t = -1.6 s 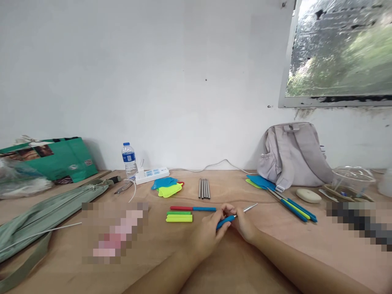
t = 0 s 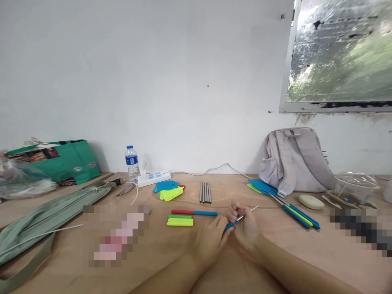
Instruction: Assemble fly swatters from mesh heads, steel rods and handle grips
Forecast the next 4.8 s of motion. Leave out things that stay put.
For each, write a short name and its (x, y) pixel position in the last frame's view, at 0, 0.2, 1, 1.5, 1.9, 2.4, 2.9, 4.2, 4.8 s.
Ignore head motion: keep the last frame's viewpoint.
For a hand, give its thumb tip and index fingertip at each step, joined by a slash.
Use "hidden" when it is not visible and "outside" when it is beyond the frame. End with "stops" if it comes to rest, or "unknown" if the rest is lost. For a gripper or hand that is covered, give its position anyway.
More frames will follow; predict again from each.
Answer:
blue handle grip: (229, 226) (227, 224) (231, 212) (231, 211) (230, 211) (231, 211) (232, 210) (249, 217) (249, 219)
telescopic steel rod: (246, 214) (246, 214) (252, 213) (253, 213) (253, 213) (253, 213) (254, 214) (229, 205) (226, 209)
blue mesh swatter head: (165, 186) (165, 186) (165, 186) (168, 185) (171, 186) (176, 188) (179, 189) (197, 203) (198, 205)
left hand: (230, 228)/(229, 231) (228, 228)/(226, 226) (163, 196)/(166, 183) (170, 192)/(171, 185) unknown
right hand: (236, 205)/(239, 211) (225, 212)/(226, 219) (234, 202)/(235, 211) (235, 202)/(235, 209) (235, 203)/(236, 210) (235, 203)/(236, 209) (236, 203)/(237, 209) (241, 216)/(245, 223) (239, 218)/(243, 227)

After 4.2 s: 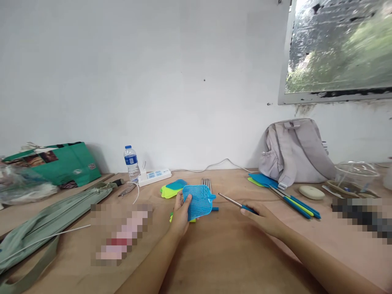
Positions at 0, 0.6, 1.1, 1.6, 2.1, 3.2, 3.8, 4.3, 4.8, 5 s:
telescopic steel rod: (230, 200) (228, 204) (234, 207) (232, 209) (227, 207) (210, 204) (203, 199) (188, 203) (192, 197) (193, 197)
blue mesh swatter head: (198, 201) (198, 203) (204, 205) (201, 203) (192, 197) (154, 197) (136, 191) (110, 197) (91, 196) (91, 196)
left hand: (193, 194)/(189, 190) (193, 195)/(188, 189) (206, 210)/(194, 192) (205, 209)/(191, 189) (216, 210)/(218, 203) (210, 207)/(213, 203) (189, 199)/(188, 199) (204, 206)/(210, 204) (179, 197)/(182, 198) (176, 196)/(180, 198)
right hand: (242, 210)/(247, 217) (241, 212)/(245, 221) (247, 213)/(247, 214) (242, 214)/(249, 221) (237, 212)/(233, 211) (241, 212)/(236, 210) (253, 205)/(257, 211) (245, 210)/(248, 216) (265, 197)/(270, 202) (269, 196)/(274, 201)

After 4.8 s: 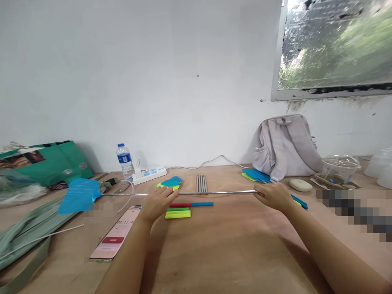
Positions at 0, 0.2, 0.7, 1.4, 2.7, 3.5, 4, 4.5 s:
blue handle grip: hidden hidden hidden hidden (309, 185) (293, 189) (267, 195) (236, 209)
telescopic steel rod: (187, 194) (188, 193) (188, 194) (200, 184) (223, 188) (221, 189) (215, 192) (215, 201)
blue mesh swatter head: (81, 196) (80, 196) (84, 197) (104, 176) (119, 192) (140, 190) (151, 191) (184, 190)
left hand: (173, 193)/(176, 194) (171, 192)/(175, 194) (170, 195)/(175, 197) (166, 184)/(157, 179) (111, 193)/(112, 185) (129, 187)/(138, 183) (147, 192)/(150, 187) (179, 190)/(177, 186)
right hand: (257, 191)/(262, 195) (260, 189)/(265, 193) (262, 191)/(266, 195) (267, 190)/(273, 194) (328, 183)/(329, 185) (309, 179)/(315, 190) (275, 184)/(280, 197) (247, 200)/(252, 213)

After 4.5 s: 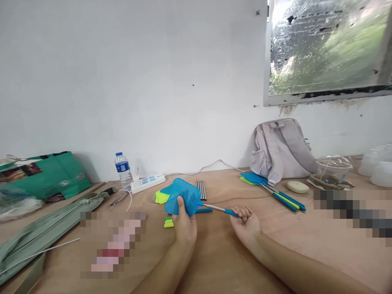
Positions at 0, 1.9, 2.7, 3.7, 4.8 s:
blue handle grip: (235, 214) (289, 198) stops
telescopic steel rod: (214, 207) (267, 186) stops
blue mesh swatter head: (183, 198) (251, 177) stops
telescopic steel rod: (205, 190) (205, 190) (208, 190) (241, 197) (239, 201)
left hand: (178, 197)/(176, 193) (166, 202)/(168, 200) (198, 214)/(203, 211) (206, 215)/(209, 215) (206, 217)/(206, 216)
right hand: (246, 205)/(252, 218) (245, 202)/(242, 197) (212, 198)/(212, 199) (234, 194)/(233, 197) (231, 195)/(231, 202)

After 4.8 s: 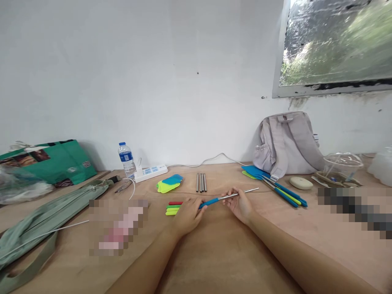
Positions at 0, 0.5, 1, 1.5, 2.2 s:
blue handle grip: (209, 203) (217, 209) (227, 216) (228, 216) (225, 212)
telescopic steel rod: (239, 194) (234, 199) (237, 207) (237, 207) (232, 188)
left hand: (206, 207)/(206, 207) (216, 214)/(214, 215) (225, 222)/(221, 222) (226, 223)/(223, 223) (219, 224)/(217, 214)
right hand: (231, 188)/(231, 194) (233, 186)/(238, 193) (241, 194)/(245, 205) (238, 193)/(243, 205) (224, 189)/(225, 200)

